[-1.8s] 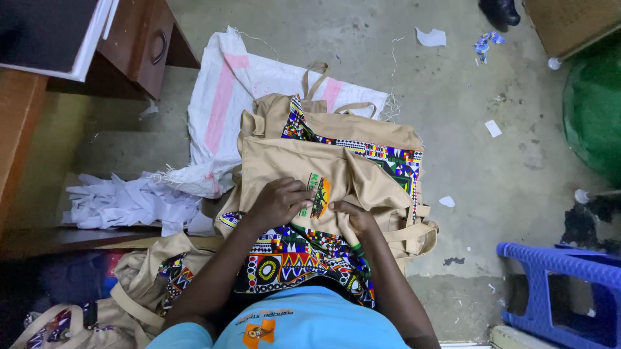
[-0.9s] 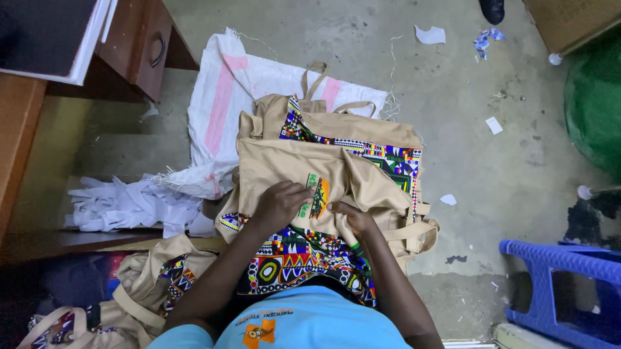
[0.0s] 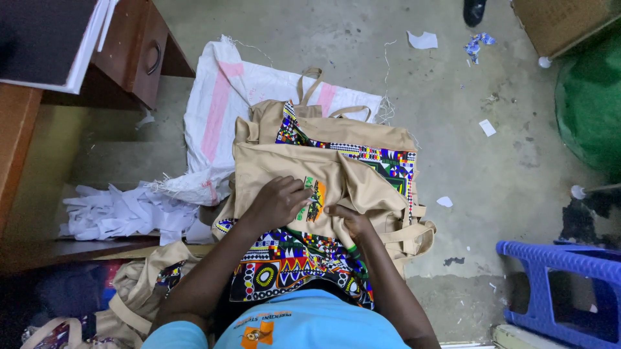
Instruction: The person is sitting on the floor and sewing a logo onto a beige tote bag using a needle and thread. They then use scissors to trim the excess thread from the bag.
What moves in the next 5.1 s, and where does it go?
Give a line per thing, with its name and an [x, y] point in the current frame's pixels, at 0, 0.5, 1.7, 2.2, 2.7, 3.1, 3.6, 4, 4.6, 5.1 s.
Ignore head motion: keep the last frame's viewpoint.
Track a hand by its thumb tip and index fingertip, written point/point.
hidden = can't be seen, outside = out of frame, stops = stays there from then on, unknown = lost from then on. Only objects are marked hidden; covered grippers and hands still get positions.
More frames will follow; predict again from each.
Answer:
purple thread snips: [307, 198] [307, 197] [305, 200] [298, 198] [291, 196] [302, 208] [304, 204] [308, 203] [308, 212] [307, 228]
left hand: [310, 201]/[311, 193] [310, 203]/[309, 200] [304, 203]/[310, 197] [281, 180]/[281, 161] [293, 196]/[292, 178] [309, 215]/[308, 194] [308, 213]/[308, 197] [312, 211]/[311, 193] [322, 226]/[318, 196] [310, 232]/[327, 223]

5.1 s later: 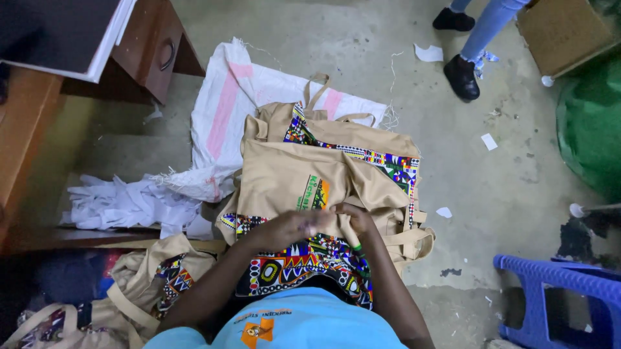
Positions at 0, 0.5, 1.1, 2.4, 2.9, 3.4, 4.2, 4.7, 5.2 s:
purple thread snips: [310, 225] [297, 203] [292, 202] [295, 210] [294, 208] [295, 209] [292, 204] [284, 206] [282, 206]
left hand: [314, 229]/[331, 220] [302, 210]/[302, 184] [297, 206]/[303, 189] [296, 219]/[305, 212] [298, 219]/[304, 214] [299, 218]/[302, 214] [293, 207]/[297, 197] [289, 213]/[294, 203] [288, 215]/[296, 206]
right hand: [341, 207]/[335, 204] [339, 197]/[329, 200] [329, 211]/[322, 213] [344, 210]/[331, 206] [341, 208]/[330, 207] [341, 208]/[331, 204] [340, 214]/[329, 209] stops

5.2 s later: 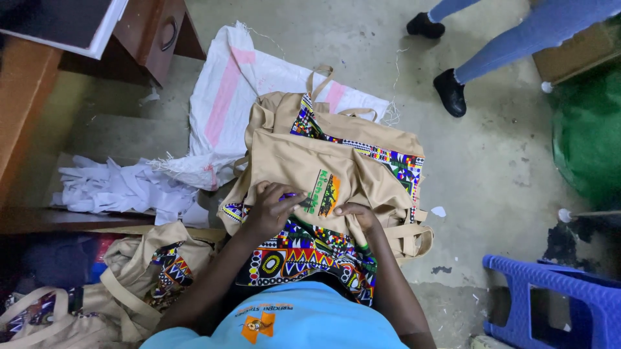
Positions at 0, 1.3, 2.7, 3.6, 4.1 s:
purple thread snips: [292, 196] [293, 205] [301, 213] [306, 217] [318, 213]
left hand: [298, 205]/[306, 197] [300, 212]/[306, 198] [300, 216]/[308, 206] [307, 225]/[309, 210] [320, 220]/[320, 207]
right hand: [347, 208]/[335, 203] [352, 205]/[336, 198] [350, 208]/[337, 200] [358, 204]/[345, 194] [365, 204]/[349, 187]

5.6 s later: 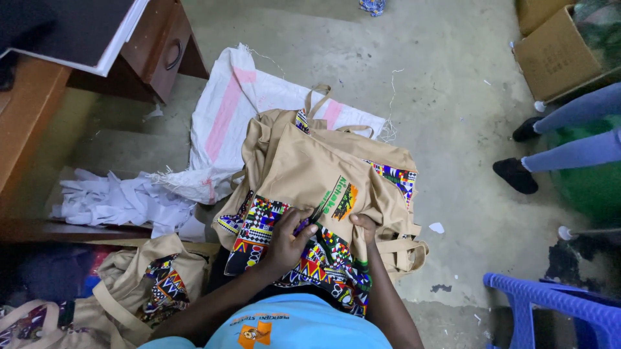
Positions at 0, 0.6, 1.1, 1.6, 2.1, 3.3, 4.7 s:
purple thread snips: [312, 218] [313, 216] [315, 215] [313, 216] [318, 216] [300, 298] [293, 190]
beige tote bag with logo and patterned panel: [320, 213] [320, 212] [321, 213] hidden hidden [308, 217] [314, 197]
left hand: [316, 224]/[314, 216] [316, 224]/[314, 216] [317, 223]/[316, 212] [315, 225]/[313, 214] [318, 225]/[316, 212] [290, 307]/[316, 317] [286, 191]/[298, 175]

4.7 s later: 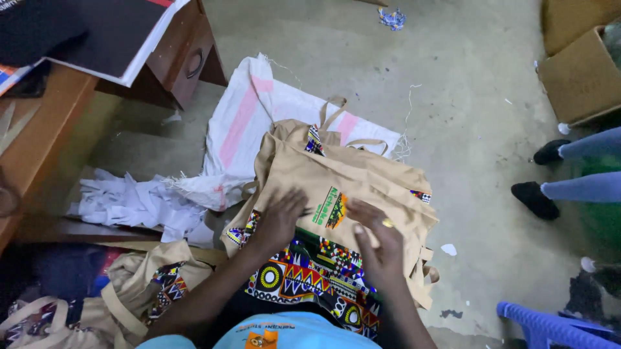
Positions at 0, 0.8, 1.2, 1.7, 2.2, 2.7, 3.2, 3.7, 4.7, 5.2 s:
purple thread snips: [302, 212] [239, 161] [249, 151] [259, 142] [304, 167] [227, 201] hidden hidden [320, 229] [319, 264]
beige tote bag with logo and patterned panel: [323, 226] [298, 265] [278, 254] [287, 257] [300, 249] [300, 249] hidden hidden hidden hidden
beige tote bag with logo and patterned panel: [331, 139] [331, 139] [291, 128] [302, 133] [284, 113] [343, 187] [342, 227] [333, 238] [330, 244] [337, 231]
left hand: [295, 213]/[308, 198] [243, 156]/[251, 159] [264, 155]/[267, 156] [271, 136]/[271, 133] [321, 167]/[328, 160] [240, 208]/[247, 204] [293, 225]/[308, 216] [303, 276]/[328, 279] [335, 237]/[343, 207] [332, 267]/[346, 256]
right hand: [357, 226]/[344, 213] [298, 205]/[307, 197] [285, 221]/[296, 202] [290, 204]/[292, 201] [339, 157]/[318, 148] [357, 244]/[369, 229] [311, 275]/[308, 292] [391, 256]/[381, 265] [332, 285]/[348, 253] [390, 242]/[377, 232]

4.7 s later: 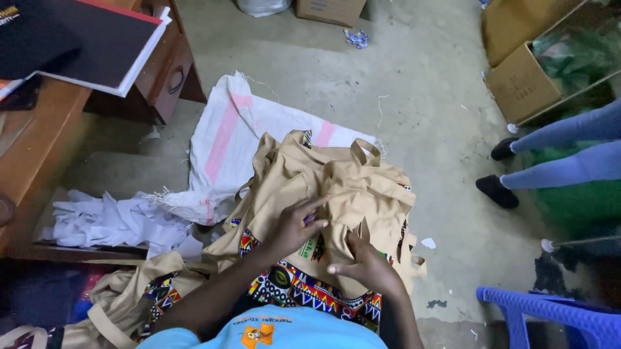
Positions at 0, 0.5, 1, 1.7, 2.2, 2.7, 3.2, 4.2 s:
purple thread snips: [310, 218] [312, 250] [314, 259] [312, 247] [312, 252] [317, 254] [319, 232] [314, 228]
left hand: [325, 224]/[330, 196] [326, 252]/[337, 240] [328, 262]/[336, 258] [323, 248]/[329, 227] [313, 256]/[332, 232] [320, 259]/[338, 239] [318, 238]/[320, 228] [317, 233]/[321, 223]
right hand: [327, 269]/[337, 241] [375, 226]/[363, 219] [356, 236]/[351, 226] [351, 228]/[351, 215] [344, 221]/[349, 210] [338, 225]/[346, 205] [334, 220]/[343, 206] [335, 222]/[339, 211]

